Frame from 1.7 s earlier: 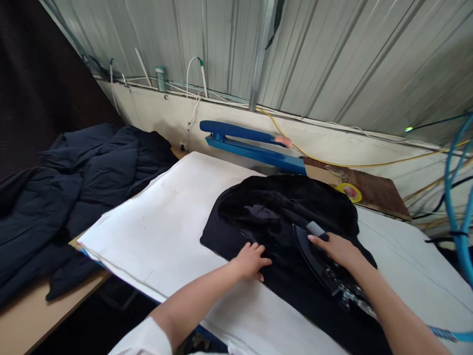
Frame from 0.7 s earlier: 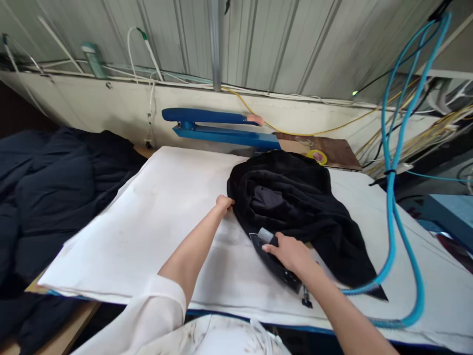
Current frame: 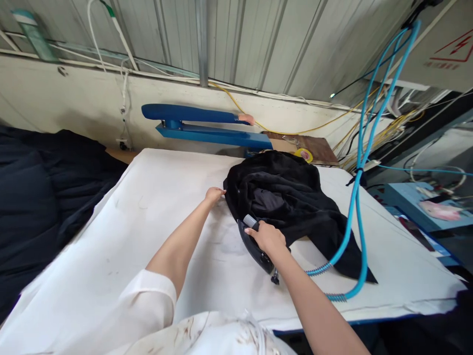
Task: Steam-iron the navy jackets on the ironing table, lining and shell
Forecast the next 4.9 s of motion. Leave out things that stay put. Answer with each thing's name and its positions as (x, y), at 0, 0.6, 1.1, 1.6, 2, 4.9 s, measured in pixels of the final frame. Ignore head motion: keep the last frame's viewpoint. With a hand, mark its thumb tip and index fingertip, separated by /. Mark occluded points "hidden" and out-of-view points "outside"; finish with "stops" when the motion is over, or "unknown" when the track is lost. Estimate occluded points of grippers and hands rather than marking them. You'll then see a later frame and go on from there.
navy jacket with black fleece lining: (285, 202) (285, 204) (289, 206) (304, 209) (304, 210) (296, 234)
black steam iron with blue hoses: (257, 245) (249, 239) (331, 253) (355, 224) (357, 218) (357, 218)
left hand: (226, 191)/(223, 194) (212, 185)/(216, 182) (267, 217)/(270, 216) (286, 244)/(282, 226) (256, 223)/(258, 222) (236, 206)/(233, 200)
right hand: (248, 229)/(259, 230) (239, 224)/(250, 223) (330, 236)/(334, 234) (361, 205)/(367, 212) (331, 221)/(322, 210) (344, 216)/(337, 213)

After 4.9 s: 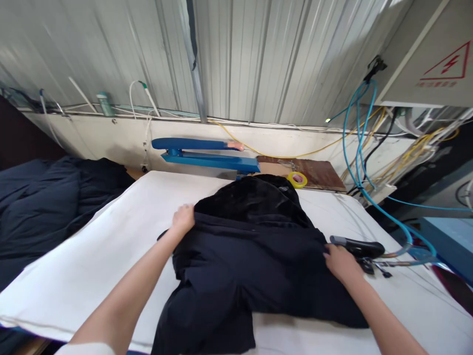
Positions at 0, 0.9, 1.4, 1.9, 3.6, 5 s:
navy jacket with black fleece lining: (251, 256) (246, 218) (243, 214) (247, 231) (250, 227) (253, 245)
left hand: (196, 220)/(196, 215) (198, 197)/(200, 194) (208, 199)/(210, 195) (194, 221)/(198, 224) (188, 204)/(183, 198) (193, 221)/(194, 219)
right hand: (316, 245)/(312, 241) (272, 181)/(270, 182) (258, 184)/(256, 183) unknown

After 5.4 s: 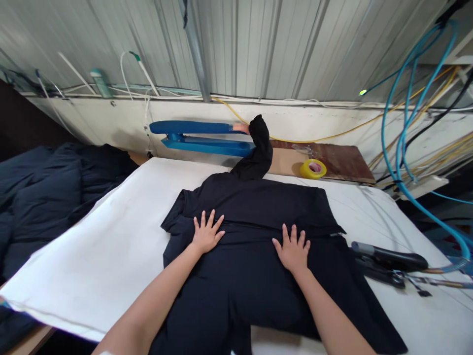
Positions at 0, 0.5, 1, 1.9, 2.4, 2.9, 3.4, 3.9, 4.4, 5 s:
navy jacket with black fleece lining: (255, 251) (255, 251) (255, 251) (265, 256) (258, 259) stops
black steam iron with blue hoses: (386, 266) (386, 266) (386, 266) (386, 266) (386, 266) (380, 269) (361, 238) (301, 232) (314, 237) (298, 232)
left hand: (224, 230)/(224, 215) (220, 249)/(219, 228) (220, 250)/(216, 234) (214, 216)/(217, 219) (258, 244)/(261, 228) (260, 253)/(259, 228) (237, 227)/(236, 221) (233, 234)/(230, 216) (251, 217)/(255, 206) (234, 223)/(234, 213)
right hand: (274, 237)/(283, 224) (291, 262)/(300, 248) (298, 271)/(303, 257) (331, 232)/(322, 229) (308, 262)/(312, 244) (367, 258)/(368, 249) (337, 227)/(344, 232) (282, 221)/(291, 218) (304, 230)/(313, 227) (287, 230)/(294, 223)

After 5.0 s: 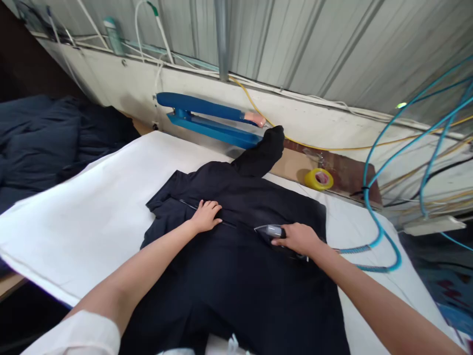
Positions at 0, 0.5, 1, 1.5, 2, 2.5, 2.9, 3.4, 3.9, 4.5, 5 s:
navy jacket with black fleece lining: (240, 261) (240, 261) (220, 249) (208, 247) (226, 251) (231, 249) stops
black steam iron with blue hoses: (285, 242) (244, 220) (219, 206) (193, 185) (243, 217) (286, 219) (322, 221) (291, 306) outside (215, 268) (108, 208)
left hand: (221, 218)/(224, 207) (181, 207)/(189, 197) (157, 196)/(161, 191) (147, 196)/(150, 191) (172, 196)/(177, 190) (210, 192)/(208, 179) (212, 199)/(210, 185) (202, 253)/(198, 218) (192, 249)/(187, 214) (156, 238)/(147, 213) (84, 214)/(89, 200)
right hand: (273, 238)/(283, 233) (233, 219)/(245, 212) (211, 208)/(225, 202) (188, 187)/(203, 182) (234, 207)/(248, 206) (270, 207)/(281, 207) (305, 206)/(320, 210) (281, 306)/(285, 286) (274, 337)/(287, 314) (213, 244)/(232, 240) (123, 211)/(152, 201)

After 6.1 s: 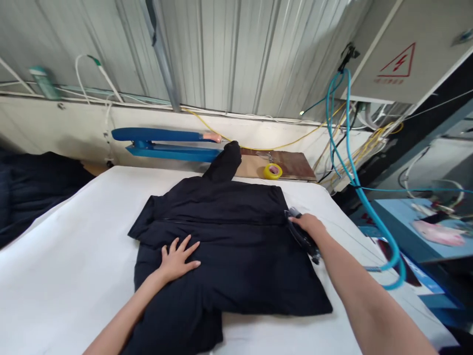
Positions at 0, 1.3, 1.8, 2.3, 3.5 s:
navy jacket with black fleece lining: (225, 247) (218, 245) (214, 231) (211, 240) (224, 217)
black steam iron with blue hoses: (302, 235) (306, 244) (306, 244) (306, 244) hidden
left hand: (198, 261)/(199, 243) (147, 327)/(183, 299) unknown
right hand: (289, 217)/(299, 221) (214, 275)/(214, 260) (206, 294)/(212, 271) (221, 189)/(230, 179) (235, 154)/(233, 156)

